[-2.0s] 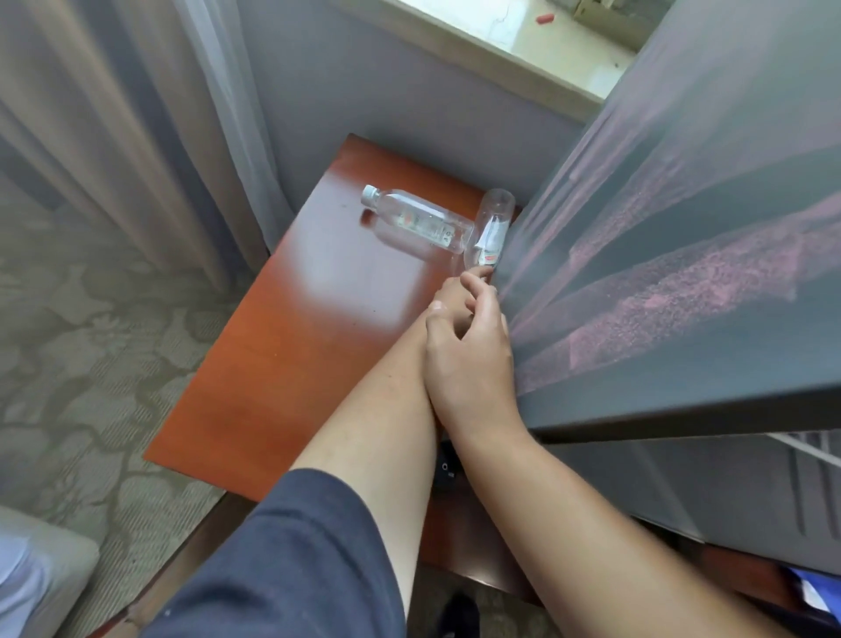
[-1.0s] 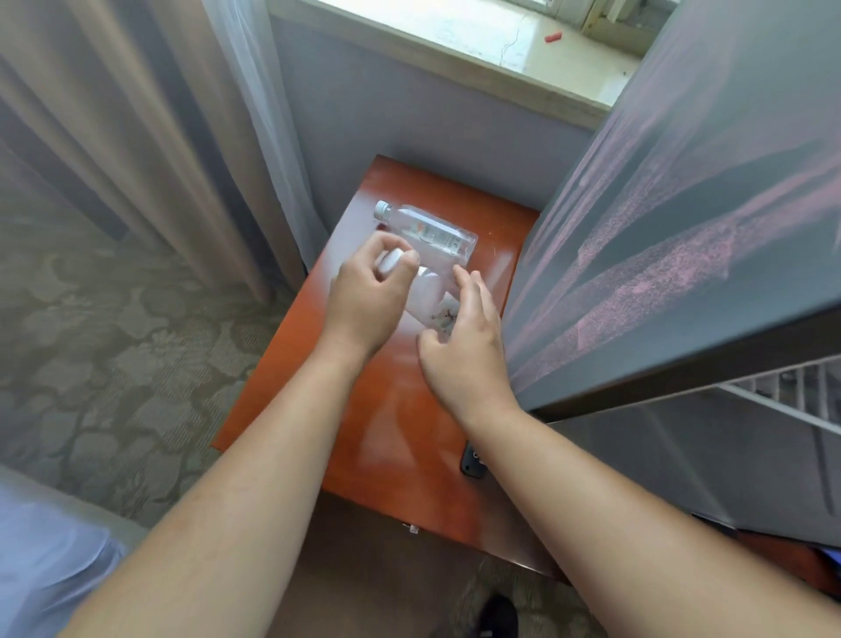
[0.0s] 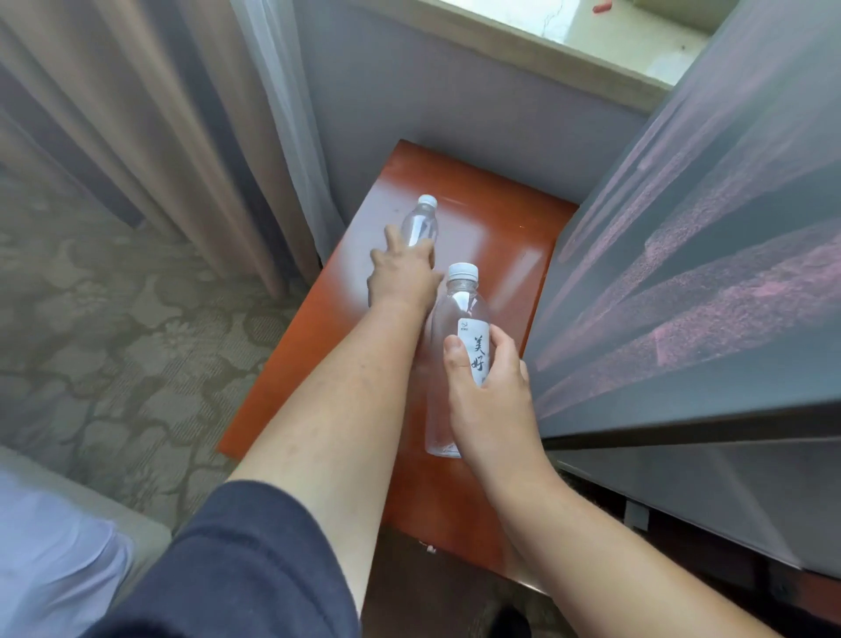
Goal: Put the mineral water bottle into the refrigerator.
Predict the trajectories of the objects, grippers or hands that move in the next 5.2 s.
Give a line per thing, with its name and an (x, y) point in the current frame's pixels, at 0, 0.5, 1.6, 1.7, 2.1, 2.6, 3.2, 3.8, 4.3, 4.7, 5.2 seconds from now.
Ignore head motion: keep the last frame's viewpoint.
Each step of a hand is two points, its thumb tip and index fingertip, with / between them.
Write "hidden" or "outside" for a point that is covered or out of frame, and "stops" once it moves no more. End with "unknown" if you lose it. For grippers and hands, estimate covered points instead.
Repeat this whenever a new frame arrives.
clear plastic water bottle with white cap: (459, 364) (481, 539) (768, 445) (749, 436) (721, 421) (693, 399) (734, 419) stops
clear plastic water bottle with white cap: (415, 242) (393, 483) (690, 438) (670, 425) (638, 413) (630, 375) (649, 385) stops
left hand: (429, 273)/(420, 260) (415, 495)/(370, 467) (650, 477)/(621, 405) (634, 461)/(611, 395) (638, 442)/(573, 399) (648, 399)/(571, 373) (667, 452)/(637, 429) outside unknown
right hand: (456, 341)/(478, 321) (450, 529)/(468, 477) (733, 452)/(779, 416) (720, 442)/(767, 403) (693, 429)/(729, 396) (674, 400)/(699, 382) (716, 451)/(732, 439) unknown

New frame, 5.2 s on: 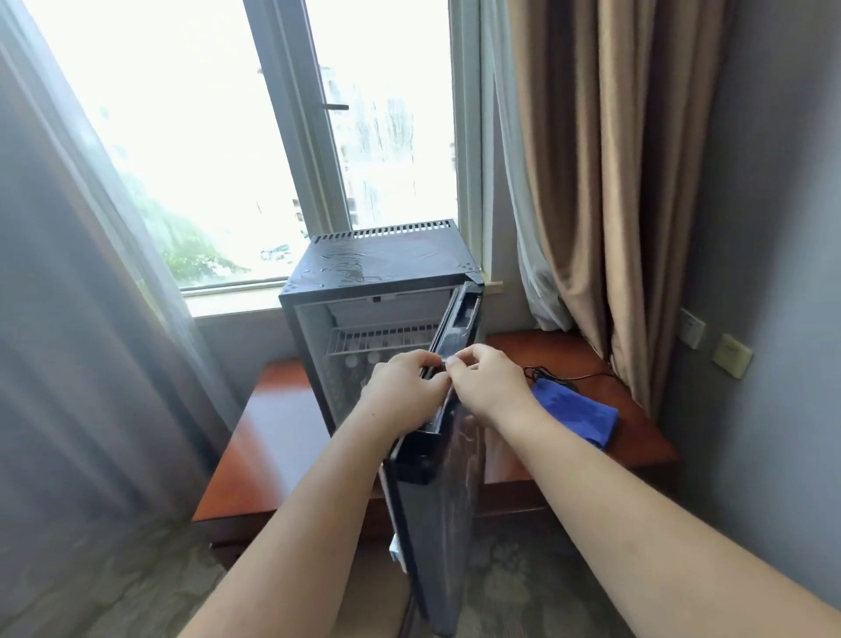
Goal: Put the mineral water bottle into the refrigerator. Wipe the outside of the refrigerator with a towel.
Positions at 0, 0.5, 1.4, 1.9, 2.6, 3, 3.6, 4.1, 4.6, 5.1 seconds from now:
black mini refrigerator door: (440, 460) (398, 408) (396, 373) (398, 363) stops
blue towel: (574, 412) (574, 412) (574, 412) (574, 412) (565, 426) (558, 421) (556, 425) (556, 410) (551, 293) (493, 187)
left hand: (450, 369)/(451, 363) (358, 341)/(354, 331) (372, 301)/(378, 293) (522, 339)/(535, 335) (554, 413)/(551, 424) (554, 407)/(556, 423) (561, 414)/(562, 419) (549, 367)/(557, 379) (532, 273)/(537, 275) (448, 225)/(451, 227)
right hand: (448, 357)/(445, 364) (404, 350)/(389, 341) (391, 307)/(381, 304) (531, 363)/(527, 365) (596, 458)/(587, 437) (569, 422)/(570, 422) (569, 419)/(570, 416) (579, 361)/(565, 388) (576, 245)/(557, 255) (500, 167)/(495, 158)

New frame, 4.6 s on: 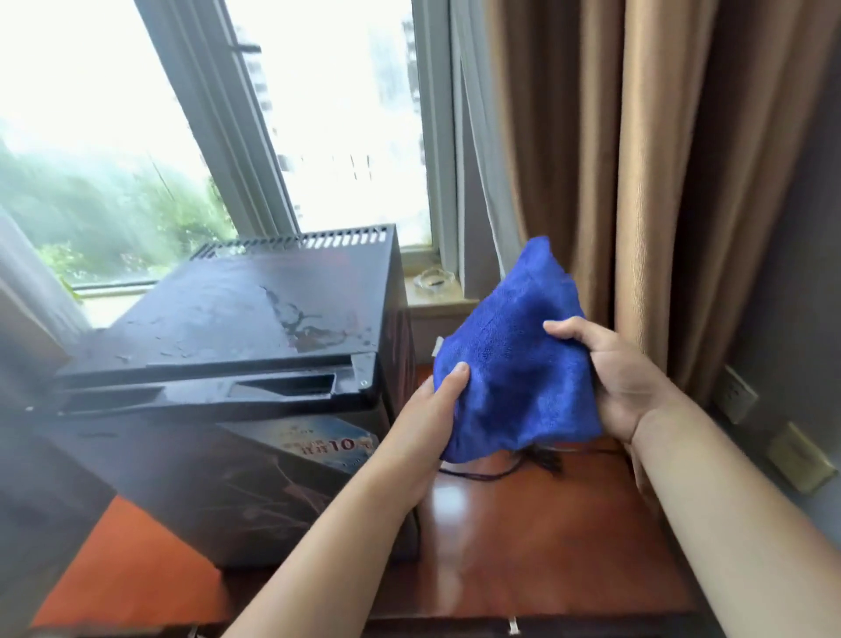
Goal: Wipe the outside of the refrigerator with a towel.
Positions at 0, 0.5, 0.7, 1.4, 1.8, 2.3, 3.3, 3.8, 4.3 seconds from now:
blue towel: (518, 362) (411, 187) (285, 263) (310, 324) (320, 299) (331, 266) (346, 287) (354, 250) (351, 258)
left hand: (463, 364)/(478, 360) (279, 295)/(299, 289) (189, 270)/(215, 272) (279, 327)/(287, 288) (293, 297)/(295, 270) (312, 253)/(310, 233) (320, 277)/(327, 264) (339, 236)/(337, 222) (331, 245)/(333, 229)
right hand: (541, 327)/(514, 329) (388, 177)/(380, 156) (275, 318)/(251, 276) (268, 313)/(294, 284) (297, 285)/(303, 261) (315, 248)/(325, 230) (334, 269)/(342, 245) (346, 231)/(352, 218) (346, 243)/(348, 233)

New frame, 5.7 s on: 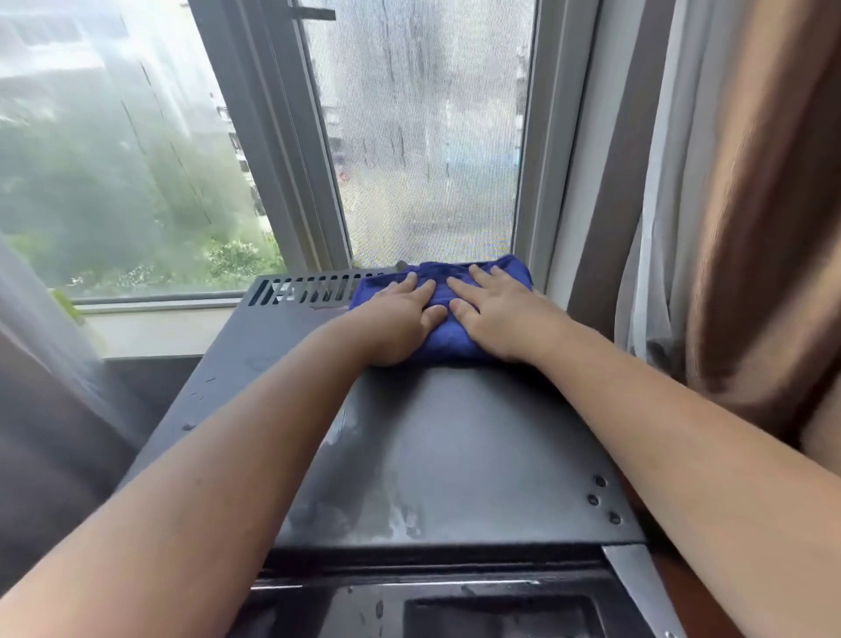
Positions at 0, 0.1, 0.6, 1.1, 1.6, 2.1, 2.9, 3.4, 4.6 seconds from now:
blue towel: (443, 312) (442, 310) (447, 365) (458, 499) (409, 524) (223, 521) (279, 386) (310, 325) (314, 349)
left hand: (441, 307)/(427, 278) (442, 304)/(429, 276) (451, 367)/(438, 319) (471, 515)/(459, 410) (408, 567)/(413, 420) (139, 605)/(209, 457) (273, 377)/(277, 329) (303, 319)/(305, 286) (307, 343)/(305, 304)
right hand: (453, 299)/(449, 274) (453, 297)/(449, 273) (456, 363)/(452, 323) (485, 533)/(462, 421) (429, 556)/(421, 425) (229, 561)/(269, 481) (280, 379)/(292, 330) (310, 324)/(330, 285) (316, 343)/(326, 303)

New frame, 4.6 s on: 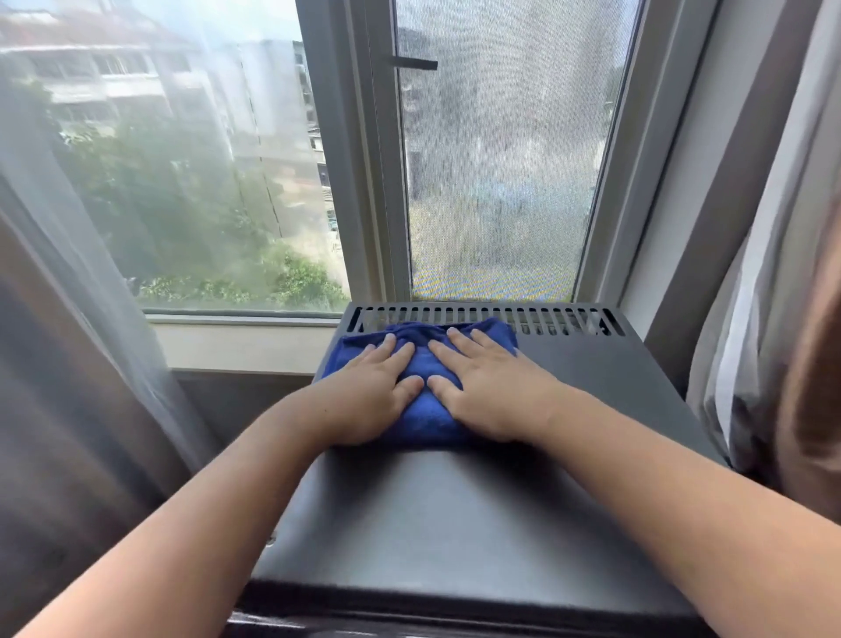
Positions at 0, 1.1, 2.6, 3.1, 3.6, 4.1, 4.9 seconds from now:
blue towel: (420, 381) (341, 533) (412, 328) (533, 332) (593, 395) (645, 552) (573, 428)
left hand: (418, 375)/(410, 335) (317, 574)/(310, 464) (412, 317)/(395, 294) (546, 323)/(519, 297) (617, 390)/(582, 340) (716, 579)/(612, 446) (584, 445)/(559, 381)
right hand: (430, 377)/(431, 336) (328, 558)/(328, 463) (425, 316)/(427, 292) (558, 321)/(555, 295) (620, 389)/(610, 347) (710, 565)/(645, 454) (605, 429)/(585, 379)

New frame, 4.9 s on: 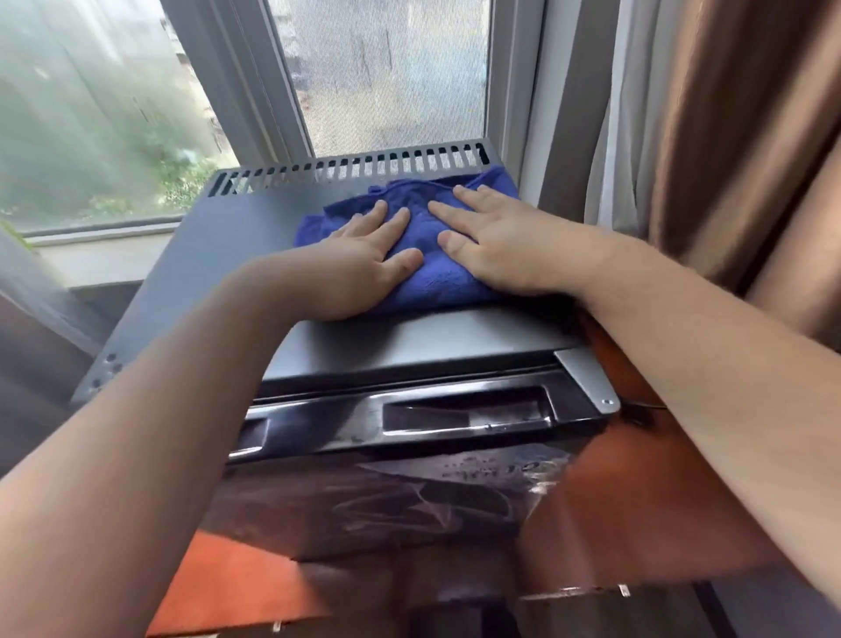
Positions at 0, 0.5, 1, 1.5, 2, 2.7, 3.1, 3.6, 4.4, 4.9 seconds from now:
blue towel: (418, 245) (448, 351) (457, 348) (431, 361) (180, 385) (272, 367) (500, 339) (283, 352) (433, 346) (166, 360)
left hand: (420, 253)/(406, 204) (487, 399)/(463, 293) (477, 463)/(481, 421) (432, 449)/(434, 414) (165, 477)/(165, 435) (278, 464)/(284, 400) (527, 431)/(536, 368) (239, 430)/(268, 382) (424, 430)/(443, 396) (114, 436)/(151, 397)
right hand: (440, 237)/(432, 200) (497, 378)/(475, 296) (526, 456)/(515, 411) (482, 462)/(450, 406) (199, 489)/(191, 420) (351, 449)/(311, 397) (607, 411)/(559, 376) (317, 445)/(294, 384) (483, 440)/(457, 380) (195, 453)/(183, 390)

